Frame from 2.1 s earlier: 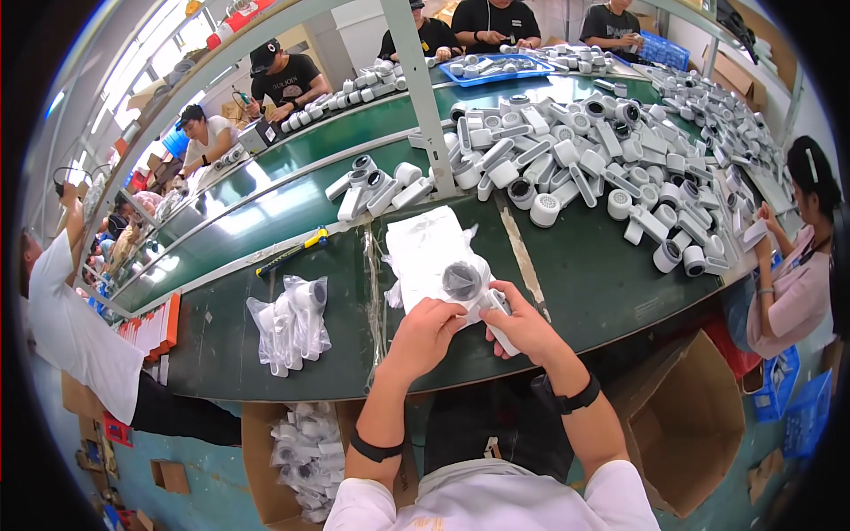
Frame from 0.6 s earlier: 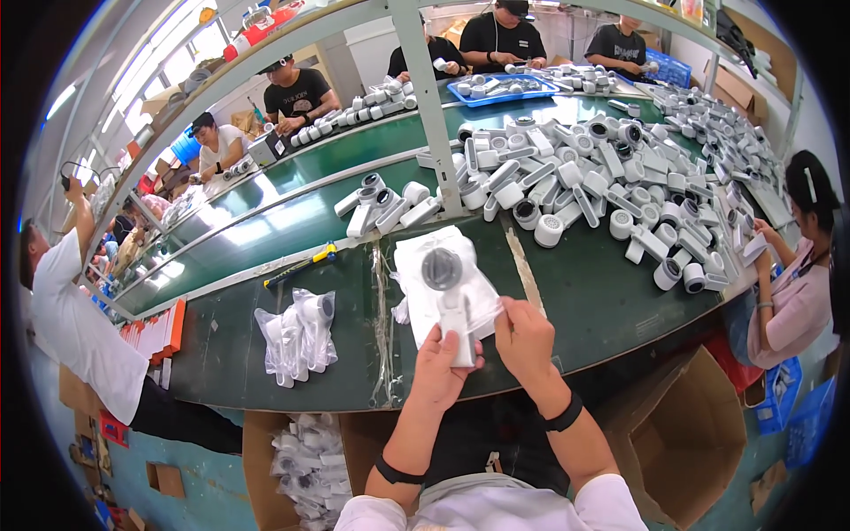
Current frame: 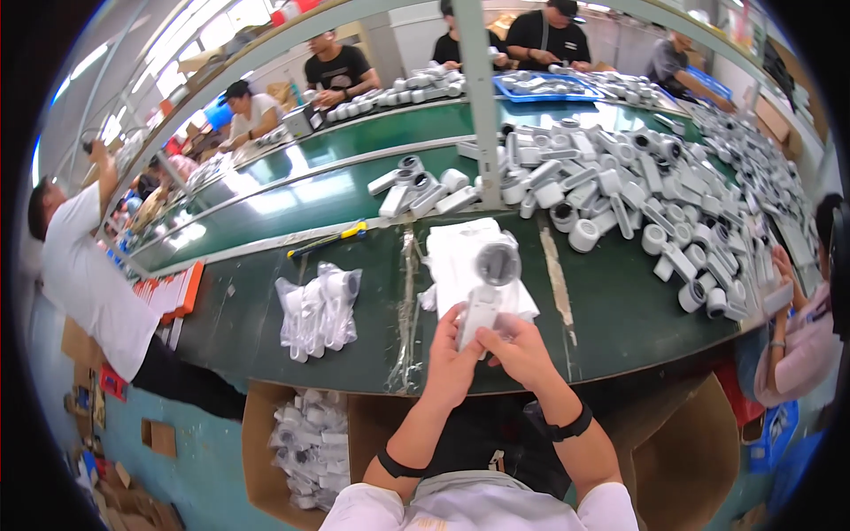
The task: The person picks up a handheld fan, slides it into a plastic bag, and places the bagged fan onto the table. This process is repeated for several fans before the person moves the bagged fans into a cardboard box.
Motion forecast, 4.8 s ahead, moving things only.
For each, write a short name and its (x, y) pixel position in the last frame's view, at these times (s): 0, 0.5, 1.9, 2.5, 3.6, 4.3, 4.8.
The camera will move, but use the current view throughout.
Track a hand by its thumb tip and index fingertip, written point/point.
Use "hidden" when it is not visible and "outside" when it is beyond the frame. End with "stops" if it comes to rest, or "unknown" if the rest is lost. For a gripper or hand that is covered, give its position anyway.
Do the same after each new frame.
white handheld fan: (487, 292) (447, 312) (360, 309) stops
white handheld fan: (591, 228) (591, 228) (596, 239) (584, 287) (535, 344) stops
clear plastic bag: (487, 285) (440, 305) (362, 308) stops
left hand: (485, 335)/(462, 303) (461, 347)/(457, 331) (491, 336)/(488, 325) (488, 309)/(484, 306) (507, 316)/(507, 300) (515, 318)/(519, 307) (514, 318)/(519, 307)
right hand: (483, 330)/(487, 316) (463, 343)/(453, 337) (603, 248)/(596, 225) (573, 300)/(569, 290) (529, 368)/(522, 348) stops

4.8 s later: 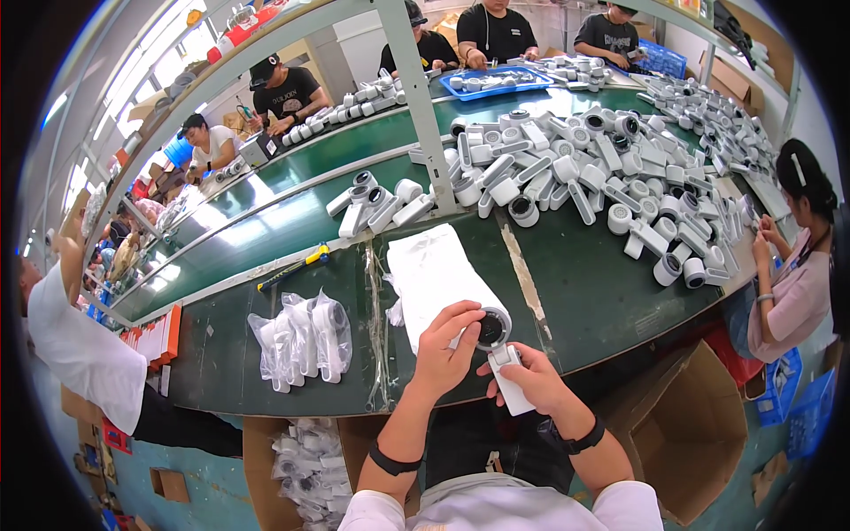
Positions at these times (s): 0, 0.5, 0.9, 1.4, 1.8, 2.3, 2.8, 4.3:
white handheld fan: (499, 353) (500, 353) (502, 352) (528, 343) (527, 345) (481, 358) (479, 338) (501, 359)
clear plastic bag: hidden hidden hidden hidden hidden (445, 295) (442, 302) (461, 307)
right hand: (502, 369)/(489, 355) (503, 369)/(489, 354) (503, 369)/(491, 353) (526, 366)/(519, 341) (523, 364)/(518, 343) (493, 375)/(505, 312) (485, 353)/(473, 313) (517, 369)/(517, 299)

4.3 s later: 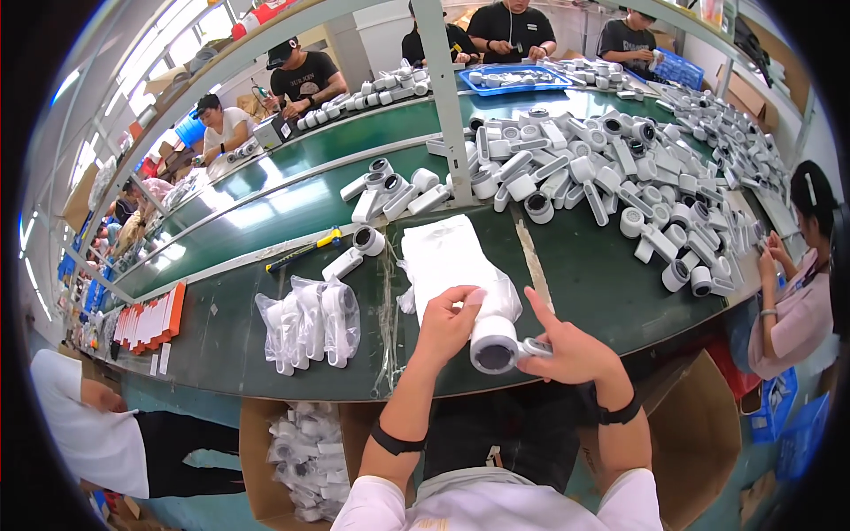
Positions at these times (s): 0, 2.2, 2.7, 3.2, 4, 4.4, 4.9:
white handheld fan: (515, 349) (240, 341) (261, 342) stops
white handheld fan: (355, 252) (355, 252) (355, 252) (348, 240) (562, 318) (539, 325) (513, 284)
clear plastic bag: (478, 295) (237, 337) (261, 339) stops
left hand: (477, 294)/(480, 290) (253, 373)/(234, 367) (331, 281)/(311, 263) (343, 260)/(338, 250) (474, 331)/(471, 319) (469, 312)/(468, 308) (452, 290)/(456, 286)
right hand: (527, 362)/(530, 292) (484, 359)/(485, 355) (488, 355)/(490, 353) (490, 353)/(491, 354) (537, 354)/(542, 327) (523, 357)/(526, 338) (486, 319)/(504, 302)

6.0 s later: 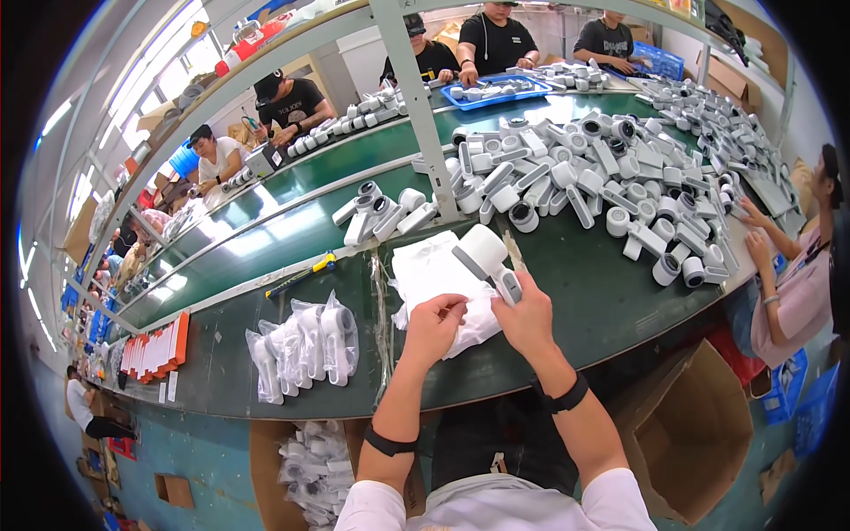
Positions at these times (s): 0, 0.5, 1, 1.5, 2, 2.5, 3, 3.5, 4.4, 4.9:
white handheld fan: (493, 265) (511, 355) (498, 338) (500, 301) (476, 312) (429, 298) (258, 350) (257, 372) (252, 371) (248, 371)
clear plastic bag: (449, 299) (458, 299) (464, 310) (498, 291) (475, 297) (431, 292) (250, 345) (255, 369) (251, 369) (247, 369)
left hand: (466, 307)/(465, 299) (473, 306)/(475, 303) (466, 315)/(469, 311) (507, 359)/(510, 351) (488, 342)/(485, 320) (453, 337)/(449, 315) (274, 381)/(254, 370) (262, 387)/(248, 383) (324, 370)/(289, 355) (312, 373)/(285, 360)
right hand: (495, 298)/(508, 278) (522, 369)/(526, 321) (504, 351)/(497, 325) (500, 322)/(516, 291) (500, 321)/(501, 300) (506, 332)/(503, 324) (494, 362)/(493, 357) stops

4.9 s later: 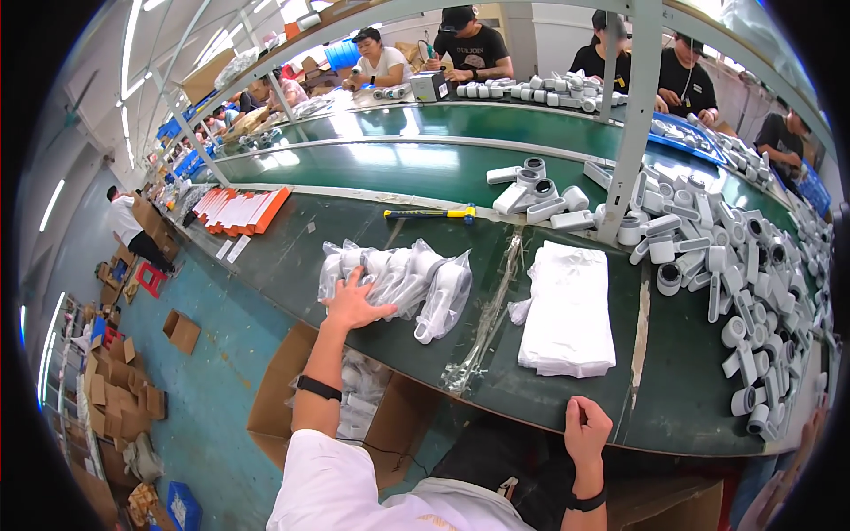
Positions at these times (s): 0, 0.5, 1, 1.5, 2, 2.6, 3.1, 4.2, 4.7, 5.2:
white handheld fan: (349, 272) (352, 275) (350, 275) (349, 276) (347, 276) (347, 273) (343, 272) (313, 262) (258, 385) (307, 436)
white handheld fan: (331, 277) (333, 279) (332, 279) (332, 279) (331, 276) (330, 273) (327, 273) (299, 265) (240, 395) (297, 449)
bunch of bagged white fans: (384, 280) (385, 280) (383, 277) (385, 275) (384, 273) (384, 271) (379, 270) (353, 264) (279, 377) (320, 423)
clear plastic bag: (349, 269) (352, 272) (350, 272) (349, 273) (347, 273) (347, 270) (343, 269) (313, 259) (258, 383) hidden
clear plastic bag: (331, 275) (333, 277) (332, 276) (332, 276) (331, 273) (329, 271) (327, 270) (298, 261) (237, 393) hidden
left hand: (395, 311)/(372, 284) (394, 311)/(373, 285) (399, 309)/(371, 285) (399, 304)/(371, 283) (399, 303)/(372, 284) (396, 300)/(370, 281) (393, 301)/(369, 277) (366, 302)/(345, 284) (301, 401)/(273, 398) (343, 440)/(322, 442)

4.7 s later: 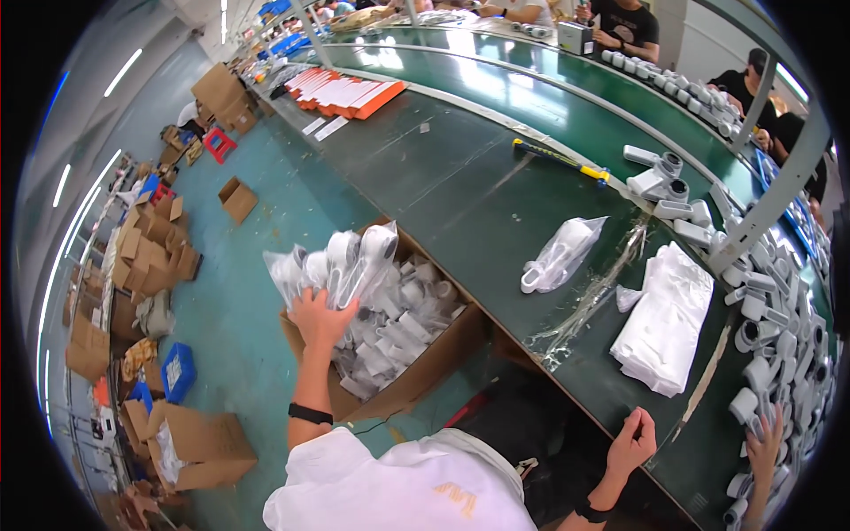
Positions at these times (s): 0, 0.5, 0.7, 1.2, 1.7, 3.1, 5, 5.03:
white handheld fan: (562, 254) (562, 254) (562, 254) (562, 254) (562, 255) (540, 226) stops
white handheld fan: (316, 276) (343, 342) hidden hidden hidden hidden hidden hidden
white handheld fan: (288, 280) (325, 350) hidden hidden hidden hidden hidden hidden
bunch of bagged white fans: (339, 272) (358, 329) (362, 330) (362, 330) hidden hidden hidden hidden
white handheld fan: hidden hidden hidden (732, 401) (732, 401) (678, 436) (634, 380) (635, 378)
clear plastic bag: (564, 252) (564, 252) (564, 252) (564, 252) (568, 251) (543, 224) stops
clear plastic bag: hidden hidden hidden hidden hidden (669, 319) (653, 348) (653, 348)
left hand: (355, 304)/(325, 292) (375, 355)/(353, 349) (375, 350)/(355, 347) (365, 257)/(365, 257) (550, 283)/(555, 267) (644, 365)/(644, 357) (656, 353)/(660, 350) (657, 350)/(661, 347)
right hand: (637, 412)/(637, 408) (641, 412)/(641, 410) (641, 413)/(641, 411) (632, 414)/(633, 408) (717, 435)/(737, 423) (675, 452)/(686, 445) (639, 406)/(664, 364) (641, 406)/(663, 366)

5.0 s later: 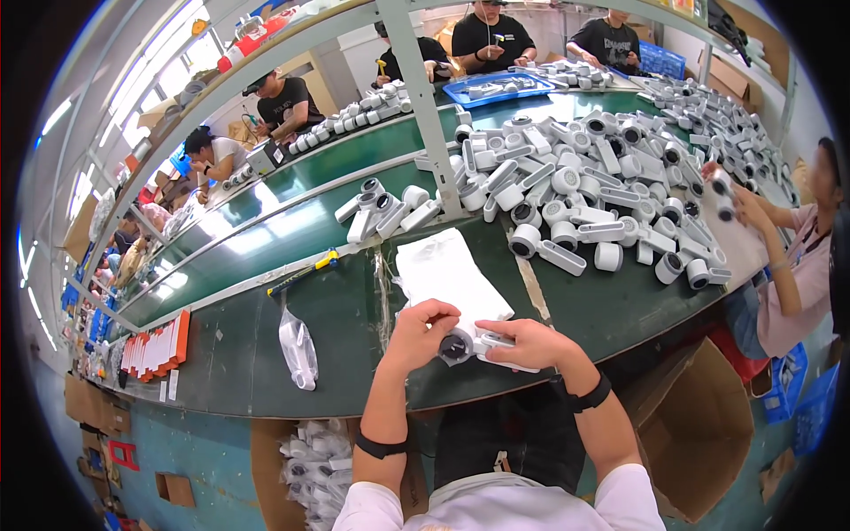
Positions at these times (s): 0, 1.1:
white handheld fan: (475, 345) (487, 304)
clear plastic bag: (458, 319) (487, 307)
left hand: (454, 321)/(455, 315) (466, 340)/(456, 317)
right hand: (492, 357)/(481, 317) (482, 328)/(491, 302)

